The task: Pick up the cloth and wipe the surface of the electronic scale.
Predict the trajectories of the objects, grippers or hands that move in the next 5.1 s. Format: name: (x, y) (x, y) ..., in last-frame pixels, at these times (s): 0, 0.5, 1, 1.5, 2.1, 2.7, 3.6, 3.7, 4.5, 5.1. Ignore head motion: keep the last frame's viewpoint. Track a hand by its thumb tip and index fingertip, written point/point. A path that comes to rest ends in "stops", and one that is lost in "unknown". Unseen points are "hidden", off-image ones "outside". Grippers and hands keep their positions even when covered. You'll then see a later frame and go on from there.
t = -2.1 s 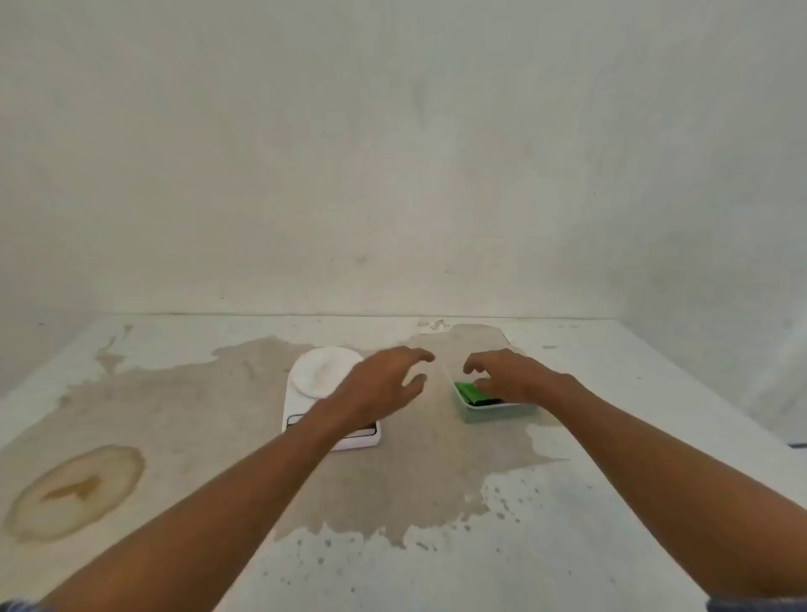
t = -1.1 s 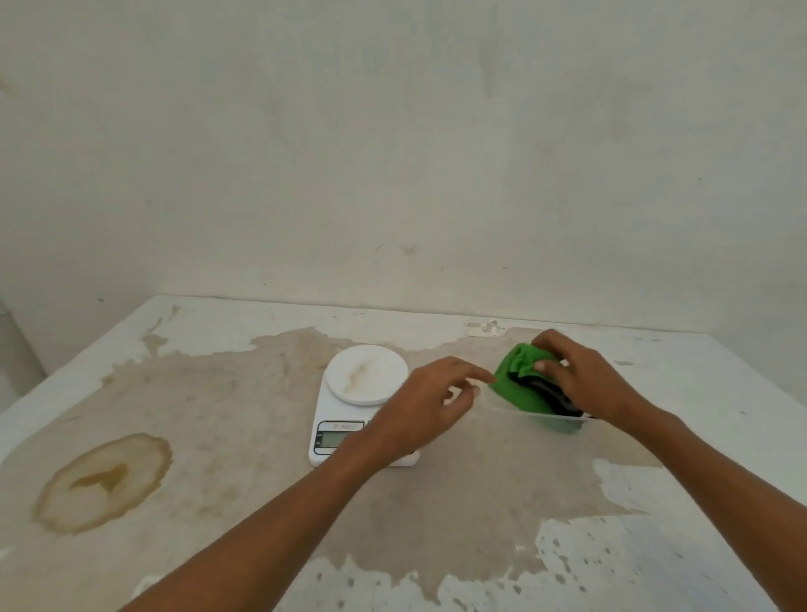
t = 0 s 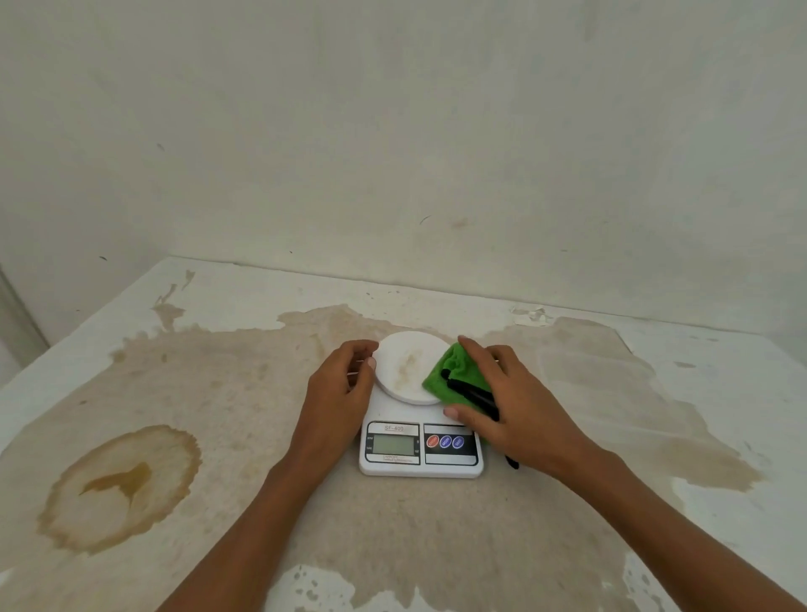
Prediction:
green cloth with black trim: (467, 384) (451, 374) (449, 361) (458, 360) (437, 350) (449, 369) (454, 377) (444, 377) (438, 369) (431, 382)
right hand: (456, 402)/(462, 340) (449, 378)/(445, 332) (439, 353)/(436, 328) (453, 357)/(444, 331) (430, 350)/(416, 326) (446, 369)/(427, 346) (446, 378)/(425, 353) (440, 378)/(421, 352) (440, 372)/(418, 346) (445, 383)/(419, 371)

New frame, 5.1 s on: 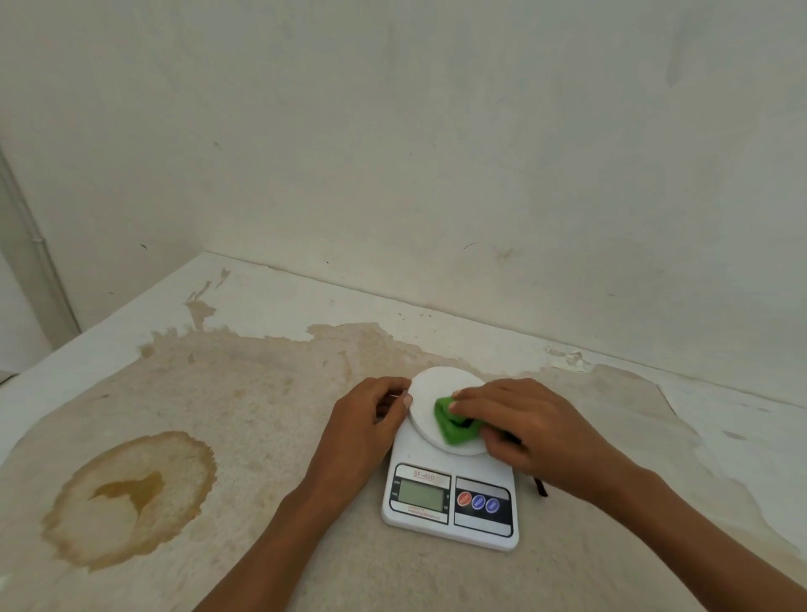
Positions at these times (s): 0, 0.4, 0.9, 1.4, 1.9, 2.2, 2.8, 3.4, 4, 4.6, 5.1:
green cloth with black trim: (467, 425) (448, 378) (461, 384) (487, 435) (545, 506) (507, 525) (540, 528) (553, 511) (552, 513) (541, 515) (503, 492)
white electronic kitchen scale: (450, 457) (452, 460) (453, 459) (455, 465) (457, 465) (457, 457) (467, 457) (463, 449) (457, 444) stops
left hand: (407, 395)/(409, 377) (408, 399)/(407, 390) (390, 392)/(400, 392) (422, 407)/(431, 385) (428, 432)/(433, 393) (431, 432)/(430, 392) (438, 435)/(432, 395) (437, 436)/(446, 406) (430, 429)/(443, 401) stops
right hand: (481, 428)/(454, 411) (449, 373)/(430, 355) (448, 378)/(428, 359) (485, 435)/(456, 415) (531, 496)/(512, 467) (497, 500)/(483, 472) (530, 499)/(513, 468) (543, 480)/(525, 449) (558, 513)/(527, 488) (546, 512)/(516, 489) (509, 502)/(481, 481)

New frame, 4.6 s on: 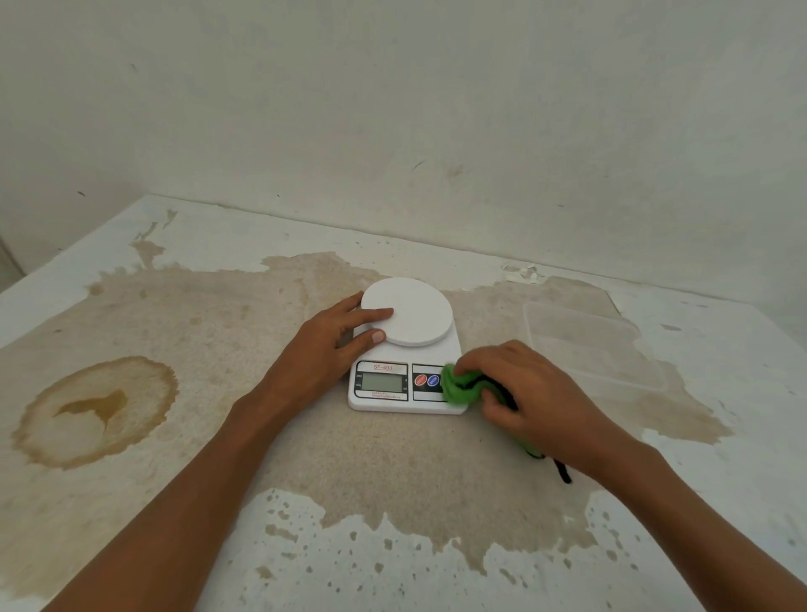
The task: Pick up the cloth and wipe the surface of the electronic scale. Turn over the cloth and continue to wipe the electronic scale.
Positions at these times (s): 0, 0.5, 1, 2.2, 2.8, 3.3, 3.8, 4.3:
green cloth with black trim: (479, 394) (445, 378) (444, 383) (415, 406) (390, 380) (415, 391) (465, 406) (461, 393)
left hand: (382, 334)/(392, 308) (381, 333)/(391, 309) (356, 320)/(369, 294) (364, 324)/(365, 291) (344, 322)/(363, 297) (350, 320)/(365, 295) (352, 314)/(372, 290) (377, 339)/(398, 336)
right hand: (485, 392)/(457, 374) (451, 386)/(425, 371) (453, 382)/(425, 366) (429, 405)/(400, 396) (397, 377)/(370, 366) (429, 380)/(400, 369) (447, 370)/(430, 349) (464, 356)/(450, 340)

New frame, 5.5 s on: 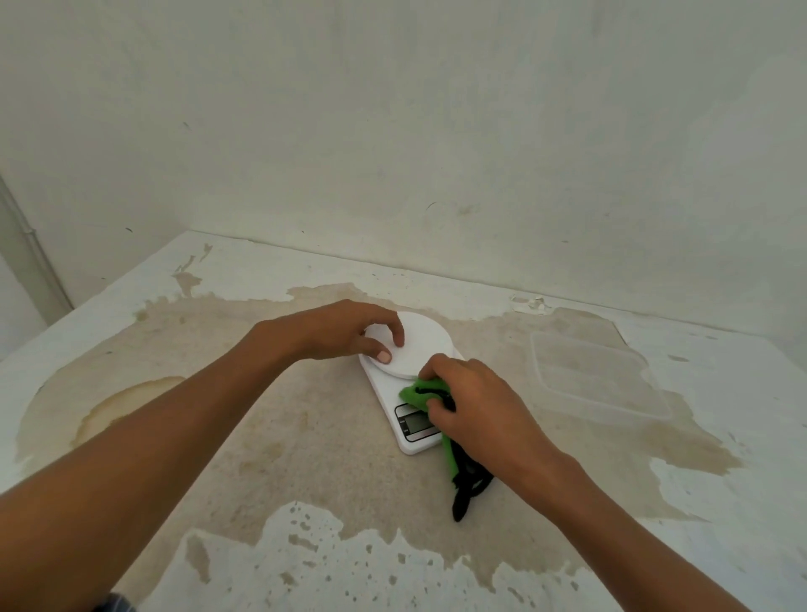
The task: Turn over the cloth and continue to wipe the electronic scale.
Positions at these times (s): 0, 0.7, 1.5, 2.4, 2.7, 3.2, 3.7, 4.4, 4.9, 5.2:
green cloth with black trim: (444, 423) (435, 432) (437, 435) (455, 452) (448, 462) (521, 380) (478, 405) (509, 429) (445, 426) (472, 395)
white electronic kitchen scale: (417, 376) (432, 370) (438, 364) (437, 365) (437, 365) (437, 373) (434, 368) (436, 365) (417, 369) (411, 373)
left hand: (392, 359)/(401, 345) (394, 370)/(402, 345) (380, 366)/(398, 345) (447, 431)/(450, 417) (436, 423)/(433, 408) (404, 352)/(395, 334) (403, 362)/(384, 328) (432, 379)/(396, 314) (415, 388)/(389, 303) (406, 375)/(390, 299)
right hand: (439, 392)/(433, 379) (421, 397)/(420, 387) (417, 402)/(413, 390) (489, 408)/(493, 387) (425, 508)/(435, 421) (504, 377)/(498, 345) (480, 407)/(461, 369) (499, 426)/(479, 392) (447, 429)/(427, 387) (473, 403)/(456, 362)

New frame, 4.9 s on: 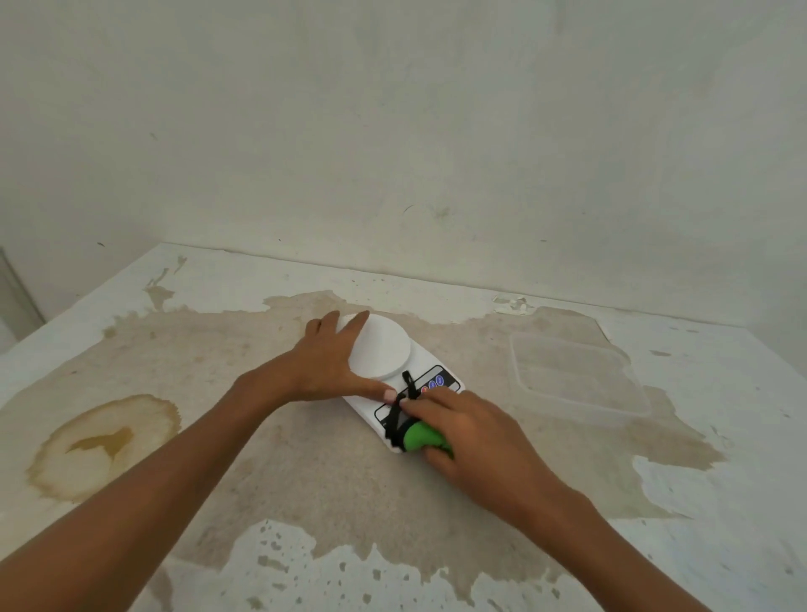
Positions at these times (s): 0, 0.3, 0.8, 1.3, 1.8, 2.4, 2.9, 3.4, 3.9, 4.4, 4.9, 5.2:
green cloth with black trim: (421, 433) (449, 399) (423, 421) (416, 456) (445, 410) (394, 378) (413, 353) (391, 332) (404, 379) (445, 394) (464, 391) (452, 384)
white electronic kitchen scale: (393, 376) (387, 380) (374, 398) (362, 406) (366, 407) (365, 412) (370, 410) (366, 411) (362, 412) (363, 411) (364, 410) (342, 404)
left hand: (391, 395)/(365, 309) (382, 382)/(365, 305) (390, 397)/(368, 317) (374, 403)/(377, 328) (394, 402)/(350, 319) (394, 412)/(336, 317) (387, 440)/(367, 370) (387, 443)/(363, 368) (371, 413)/(348, 365) (374, 408)/(341, 364) (422, 402)/(354, 328) (393, 401)/(355, 325)
right hand: (423, 436)/(402, 393) (450, 408)/(432, 367) (425, 433)/(403, 389) (437, 463)/(398, 421) (451, 420)/(423, 378) (400, 380)/(375, 352) (411, 359)/(389, 325) (399, 333)/(374, 317) (413, 381)/(388, 351) (433, 394)/(416, 366) (460, 380)/(449, 349) (448, 376)/(442, 348)

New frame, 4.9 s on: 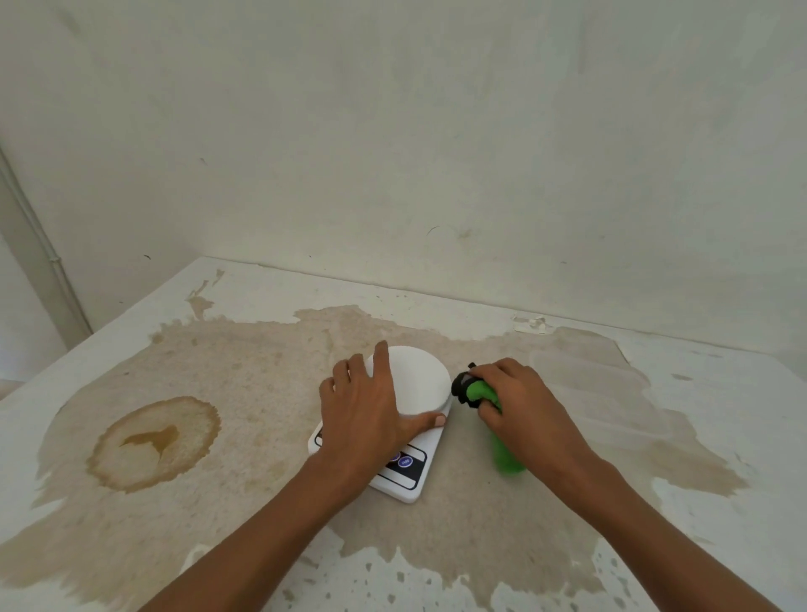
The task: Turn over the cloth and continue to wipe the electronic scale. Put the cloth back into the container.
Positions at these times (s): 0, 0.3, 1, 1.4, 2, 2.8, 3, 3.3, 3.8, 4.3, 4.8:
green cloth with black trim: (485, 406) (474, 399) (468, 389) (462, 394) (476, 400) (479, 399) (473, 407) (494, 399) (587, 368) (592, 418) (563, 379)
white electronic kitchen scale: (390, 420) (369, 413) (344, 414) (343, 412) (397, 396) (395, 382) (398, 381) (410, 382) (396, 382) stops
left hand: (446, 414)/(382, 341) (418, 413)/(383, 338) (366, 446)/(385, 352) (373, 439)/(372, 348) (454, 374)/(397, 321) (403, 375)/(378, 339) (401, 373)/(377, 339) (434, 368)/(427, 329) (551, 368)/(568, 364) (575, 429)/(561, 410) (542, 387)/(542, 354)
right hand: (482, 395)/(472, 365) (470, 391)/(465, 364) (420, 426)/(424, 377) (433, 417)/(435, 369) (490, 407)/(479, 373) (429, 398)/(438, 365) (457, 402)/(463, 366) (511, 403)/(482, 369) (604, 387)/(586, 362) (602, 439)/(579, 408) (579, 399)/(554, 372)

